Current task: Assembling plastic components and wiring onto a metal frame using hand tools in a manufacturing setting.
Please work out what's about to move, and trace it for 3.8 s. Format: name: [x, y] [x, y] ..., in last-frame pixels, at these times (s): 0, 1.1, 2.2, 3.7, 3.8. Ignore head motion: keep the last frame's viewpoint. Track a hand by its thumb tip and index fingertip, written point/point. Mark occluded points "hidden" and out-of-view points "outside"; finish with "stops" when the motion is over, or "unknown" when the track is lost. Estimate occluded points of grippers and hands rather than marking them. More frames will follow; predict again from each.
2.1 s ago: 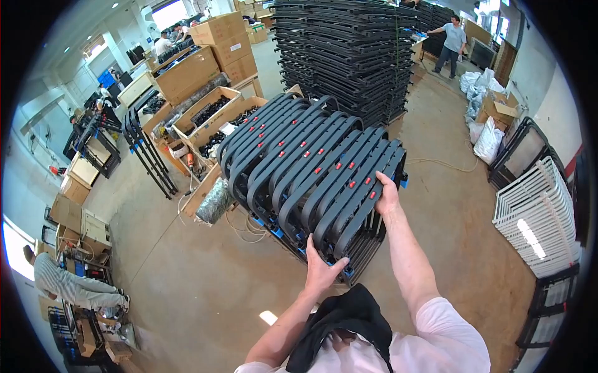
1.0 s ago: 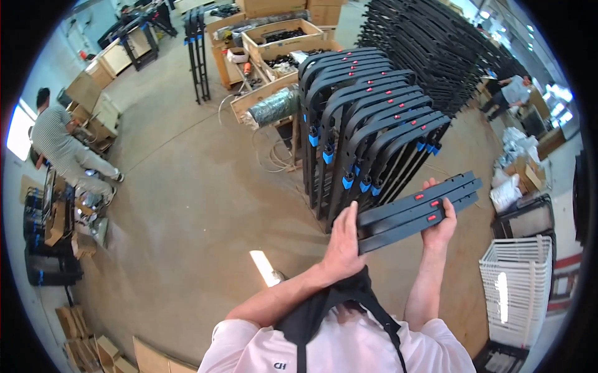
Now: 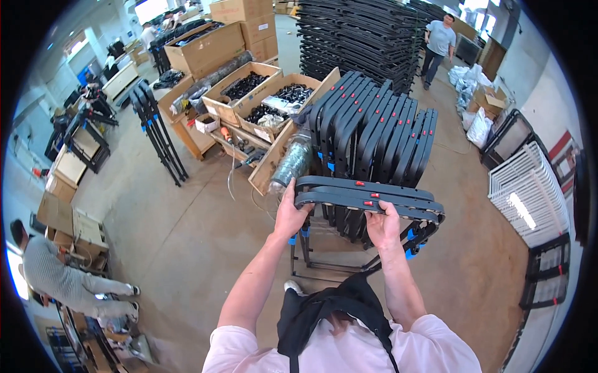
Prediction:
black metal frame with blue clips: [363, 209] [335, 222] [359, 290] [237, 93] [240, 96]
black metal frame with blue clips: [364, 187] [359, 174] [359, 174] hidden hidden
left hand: [309, 205]/[291, 178] [286, 210]/[288, 199] [304, 292]/[307, 279] [191, 100]/[189, 104] [188, 101]/[186, 105]
right hand: [381, 202]/[375, 190] [333, 218]/[329, 211] [276, 277]/[267, 274] [245, 123]/[244, 125] [246, 127]/[245, 129]

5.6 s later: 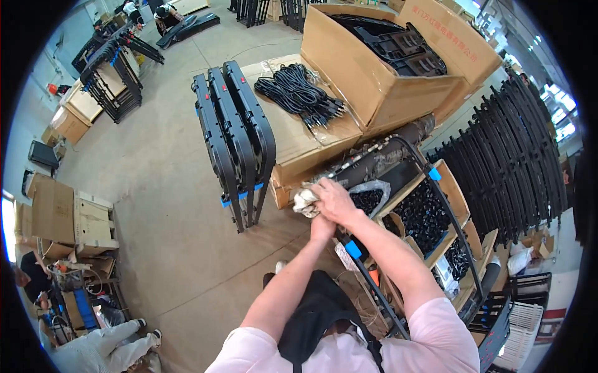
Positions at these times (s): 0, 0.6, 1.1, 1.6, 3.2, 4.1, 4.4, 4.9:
black metal frame with blue clips: [406, 238] [408, 246] [392, 239] [391, 241] [389, 247] [396, 249] [407, 265] [405, 267]
off-white wiping rag: [306, 200] [343, 165] [349, 157] [381, 140] [393, 146] [413, 178] [451, 201] [457, 237]
left hand: [335, 210]/[327, 210] [334, 210]/[320, 213] [314, 208]/[299, 209] [313, 208]/[299, 208] [304, 209]/[291, 210] [297, 206]/[287, 205] [295, 203]/[287, 199] [292, 192]/[286, 195]
right hand: [326, 199]/[320, 188] [350, 170]/[350, 167] [371, 154]/[369, 151] [388, 145]/[387, 140] [392, 155]/[391, 149] [410, 190]/[410, 187] [440, 199]/[445, 192] [449, 235]/[452, 229]

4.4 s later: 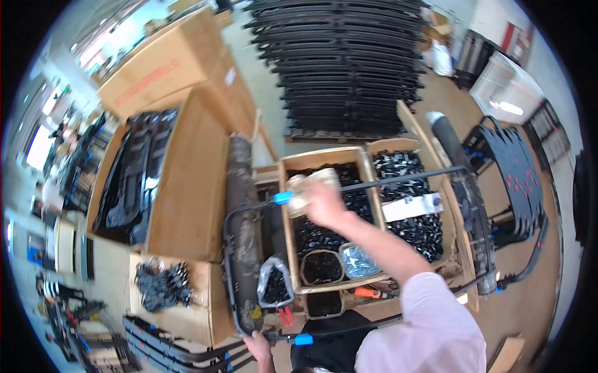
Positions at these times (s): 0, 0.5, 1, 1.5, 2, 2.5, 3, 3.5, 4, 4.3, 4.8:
black metal frame with blue clips: [360, 256] [360, 262] [386, 241] stops
black metal frame with blue clips: [531, 256] [531, 256] [531, 256] [531, 256] [540, 250] [533, 242] [533, 241] [536, 241] [536, 246] [536, 245] [530, 248]
black metal frame with blue clips: hidden hidden [514, 244] [514, 244] [522, 233] [515, 224] [516, 225] [518, 227] [518, 233] [519, 232] [514, 233]
off-white wiping rag: [308, 188] [359, 182] [379, 279] [523, 271] [508, 273] [525, 246] [539, 219] [522, 248] [510, 270] [505, 267] [536, 214]
left hand: [249, 338]/[245, 337] [239, 336]/[241, 337] [227, 334]/[231, 343] [423, 314]/[419, 313] [521, 261]/[520, 255] [511, 264]/[520, 249] [510, 263]/[521, 248] [516, 265]/[521, 248] [525, 256]/[518, 247] [525, 253]/[520, 244] [514, 246]/[526, 230]
right hand: [300, 202]/[295, 191] [352, 193]/[346, 185] [381, 292]/[383, 267] [521, 282]/[529, 271] [504, 281]/[507, 273] [527, 242]/[531, 237] [536, 219]/[538, 218] [516, 251]/[525, 239] [506, 276]/[512, 269] [500, 278]/[506, 271] [533, 223]/[538, 218]

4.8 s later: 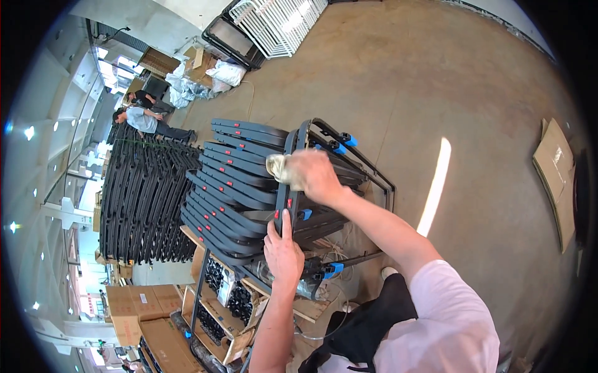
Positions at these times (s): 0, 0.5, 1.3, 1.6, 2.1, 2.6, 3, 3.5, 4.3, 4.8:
black metal frame with blue clips: [332, 200] [329, 199] [326, 201] [328, 205] [320, 205] [344, 201] [349, 202] [334, 200] [336, 185] [337, 181]
off-white wiping rag: [282, 169] [314, 103] [314, 152] [315, 119] [315, 174] [342, 151] [284, 141] [358, 169] [352, 172] [375, 179]
left hand: [289, 245]/[282, 213] [291, 247]/[285, 212] [291, 248]/[285, 213] [287, 248]/[281, 214] [284, 249]/[279, 216] [329, 262]/[311, 233] [339, 267]/[323, 235] [310, 256]/[293, 228] [289, 269]/[262, 245] [297, 262]/[269, 244]
right hand: [300, 172]/[296, 160] [316, 118]/[325, 115] [307, 152]/[308, 155] [323, 132]/[324, 121] [329, 181]/[329, 175] [334, 167]/[341, 151] [294, 161]/[291, 143] [358, 170]/[358, 163] [352, 181]/[358, 170] [370, 182]/[373, 179]

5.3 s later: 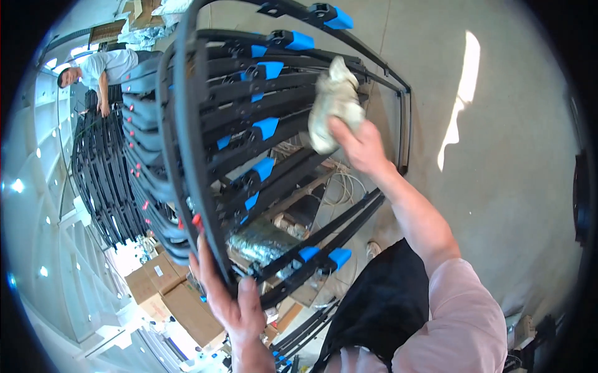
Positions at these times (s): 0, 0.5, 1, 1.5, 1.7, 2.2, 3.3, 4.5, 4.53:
black metal frame with blue clips: [290, 145] [289, 173] [306, 144] [302, 164] [273, 160] [274, 181] stops
off-white wiping rag: [335, 104] [365, 289] [304, 256] [241, 118] [206, 210] [278, 326] [294, 323] [323, 304] [324, 302]
left hand: [245, 278]/[197, 241] [238, 259]/[204, 221] [240, 231]/[206, 193] [201, 257]/[203, 212] [222, 275]/[204, 251] [283, 326]/[291, 310] [291, 320]/[290, 315] [321, 319]/[329, 311] [324, 319]/[332, 312]
right hand: [334, 122]/[328, 115] [349, 303]/[343, 289] [286, 287]/[292, 279] [183, 186]/[210, 162] [233, 256]/[235, 242] [255, 335]/[256, 323] [300, 337]/[299, 327] [323, 309]/[320, 297] [322, 307]/[320, 294]

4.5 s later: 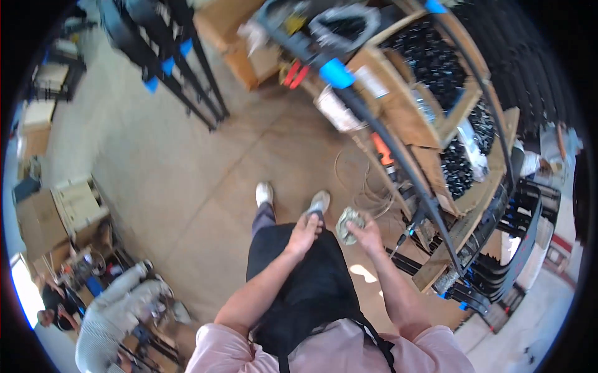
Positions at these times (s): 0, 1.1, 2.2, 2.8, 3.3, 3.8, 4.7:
black metal frame with blue clips: [425, 121] [425, 121] [425, 121] [425, 121] [425, 121] [425, 121] [454, 158]
pneumatic screwdriver with hose: [409, 228] [409, 228] [409, 228] [405, 214] [405, 208] [397, 285] [456, 318]
left hand: [316, 216]/[319, 220] [269, 221]/[271, 221] [336, 54]/[322, 45] [407, 197]/[410, 193] [385, 190]/[381, 171] [454, 228]/[453, 219] [484, 306]/[477, 306]
right hand: [346, 225]/[354, 215] [327, 187]/[333, 184] [381, 244]/[381, 238] [406, 212]/[409, 214] [402, 210]/[408, 209] [389, 288]/[386, 288] [473, 296]/[463, 304]

